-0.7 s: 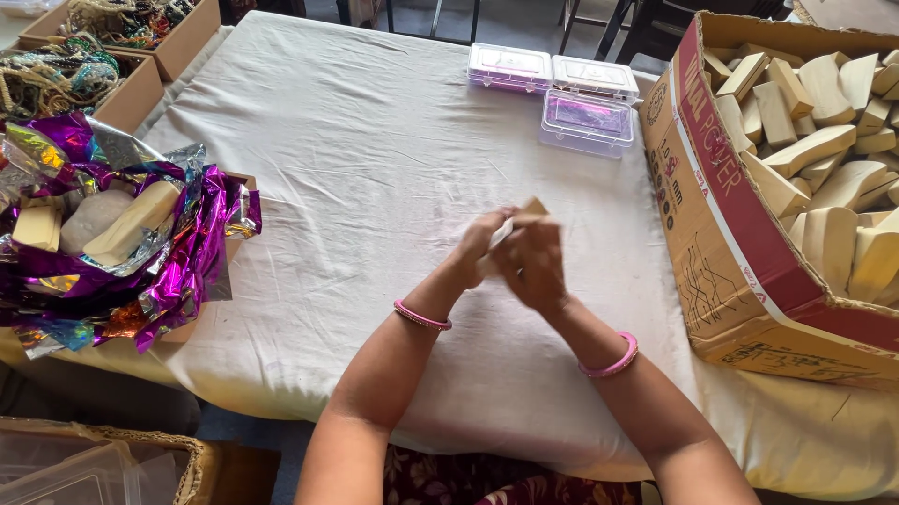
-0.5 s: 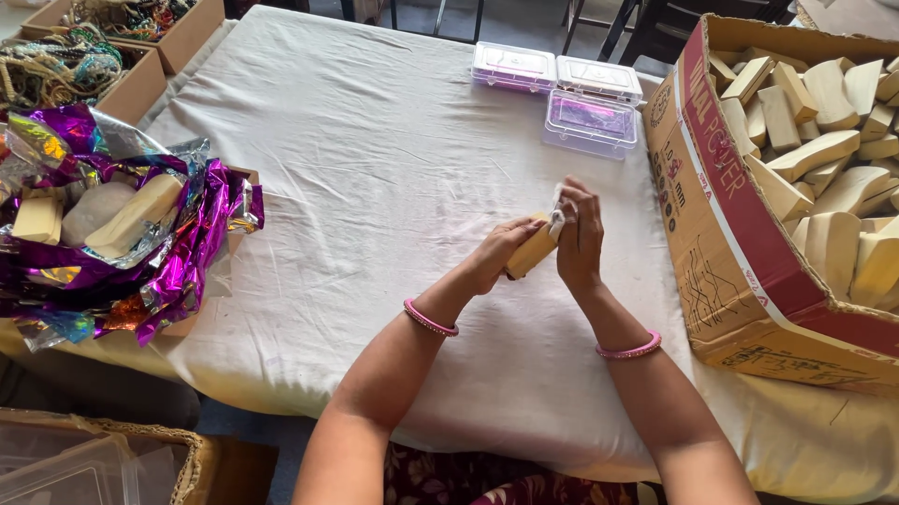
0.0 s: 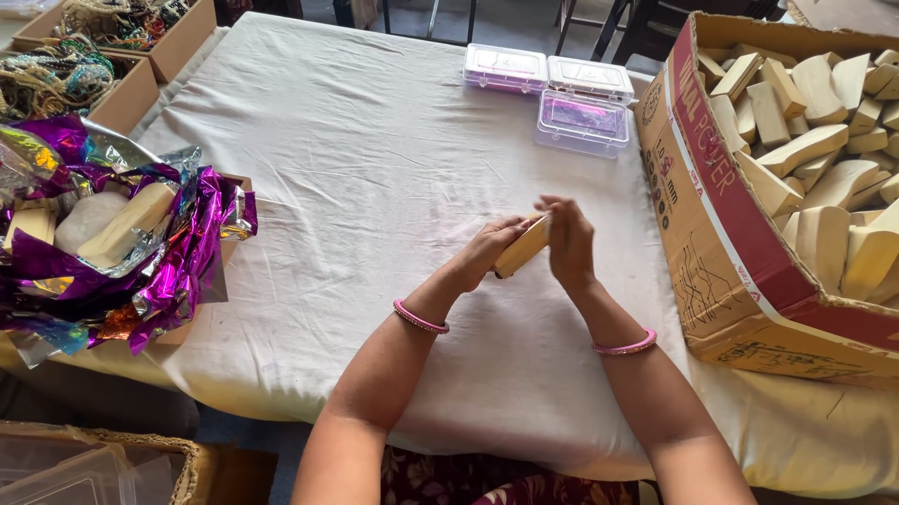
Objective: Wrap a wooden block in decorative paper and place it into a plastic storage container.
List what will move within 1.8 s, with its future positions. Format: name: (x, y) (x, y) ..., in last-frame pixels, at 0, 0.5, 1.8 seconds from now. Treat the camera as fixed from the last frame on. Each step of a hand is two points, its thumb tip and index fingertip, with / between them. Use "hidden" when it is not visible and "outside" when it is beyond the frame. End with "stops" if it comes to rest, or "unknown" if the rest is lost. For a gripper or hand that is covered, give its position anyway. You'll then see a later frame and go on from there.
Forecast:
pale wooden block: (521, 247) (517, 250) (516, 218)
left hand: (523, 224)/(539, 226) (526, 225)/(539, 240) (509, 205)/(503, 181)
right hand: (547, 211)/(538, 198) (533, 220)/(527, 198) (523, 217)/(526, 208)

